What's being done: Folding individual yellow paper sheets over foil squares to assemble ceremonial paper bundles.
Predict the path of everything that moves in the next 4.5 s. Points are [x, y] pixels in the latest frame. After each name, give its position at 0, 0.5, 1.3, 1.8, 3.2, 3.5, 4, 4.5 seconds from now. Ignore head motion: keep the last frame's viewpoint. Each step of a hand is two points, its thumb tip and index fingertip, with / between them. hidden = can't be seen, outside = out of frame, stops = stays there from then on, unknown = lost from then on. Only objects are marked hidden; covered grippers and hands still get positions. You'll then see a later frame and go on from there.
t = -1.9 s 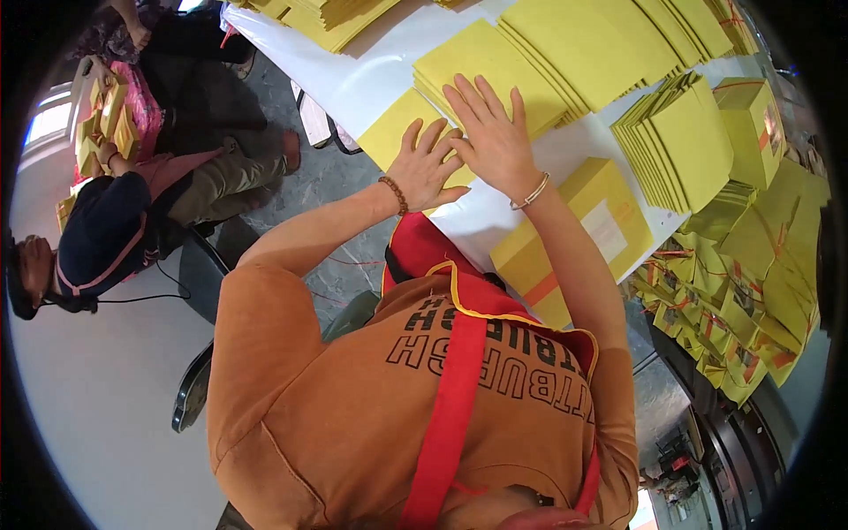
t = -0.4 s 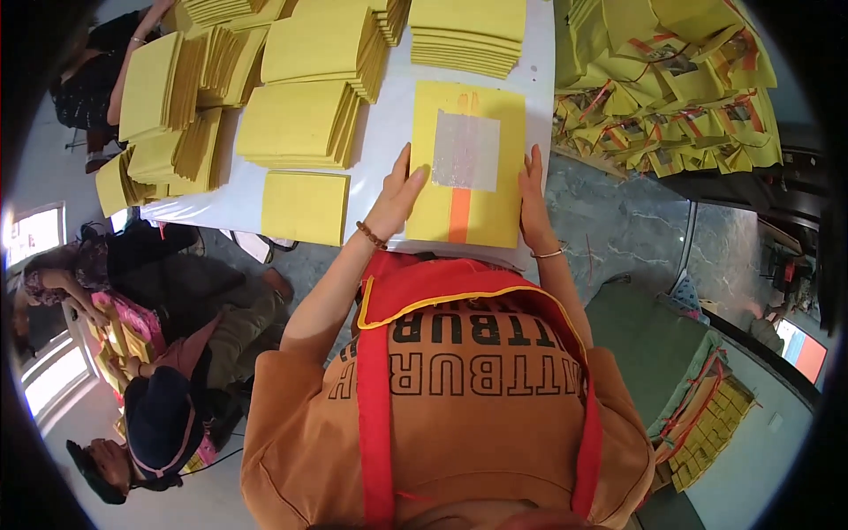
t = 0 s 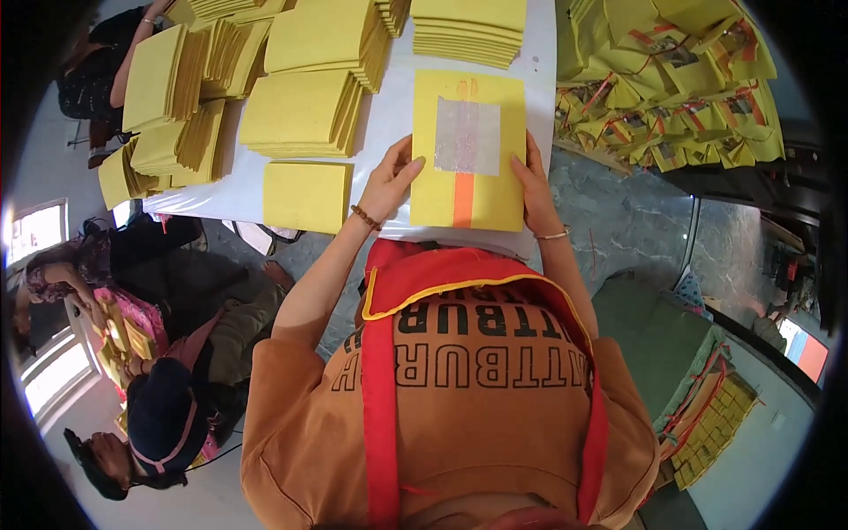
left hand: [416, 159]/[414, 138] [432, 212]/[437, 187] [424, 179]/[422, 180] [423, 178]/[422, 183] [436, 219]/[463, 192] [431, 188]/[443, 175] [433, 228]/[463, 203] [438, 222]/[455, 199]
right hand: [513, 155]/[519, 130] [493, 183]/[495, 168] [518, 158]/[504, 149] [502, 177]/[498, 153] [508, 167]/[500, 151] [511, 171]/[503, 146] [507, 180]/[498, 159] [507, 179]/[499, 159]

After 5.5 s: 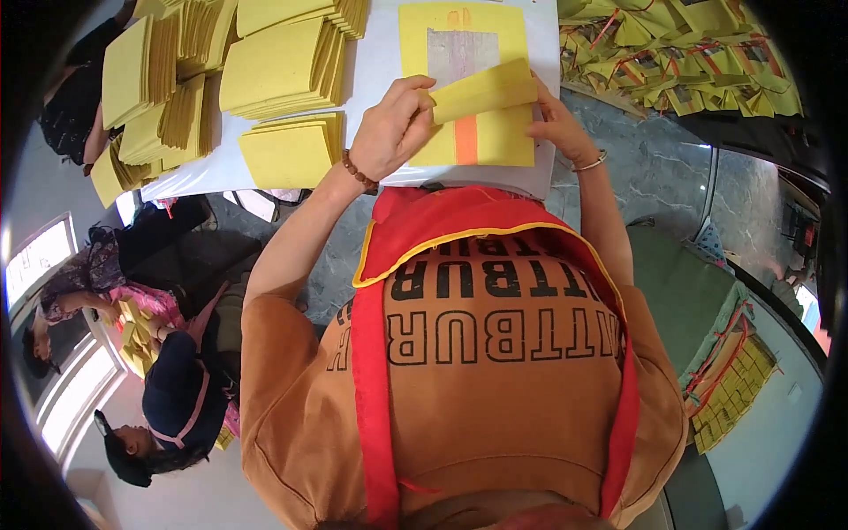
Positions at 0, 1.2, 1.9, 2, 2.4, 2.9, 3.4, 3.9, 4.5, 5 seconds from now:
sheaf of yellow paper with foil square: [464, 66] [464, 65] [467, 100] [465, 93] stops
left hand: [429, 116]/[431, 108] [418, 106]/[435, 78] [425, 124]/[422, 114] [423, 114]/[418, 109] [422, 106]/[400, 85] [423, 98]/[388, 65] [423, 98]/[388, 67] [482, 109]/[484, 58] [484, 135]/[490, 85] [454, 88]/[449, 54]
right hand: [520, 111]/[508, 81] [516, 112]/[509, 101] [518, 134]/[515, 119] [519, 122]/[517, 104] [508, 123]/[513, 99] [507, 118]/[513, 95] [506, 116]/[510, 94] [503, 114]/[508, 93] [462, 105]/[467, 63] [468, 98]/[473, 60]

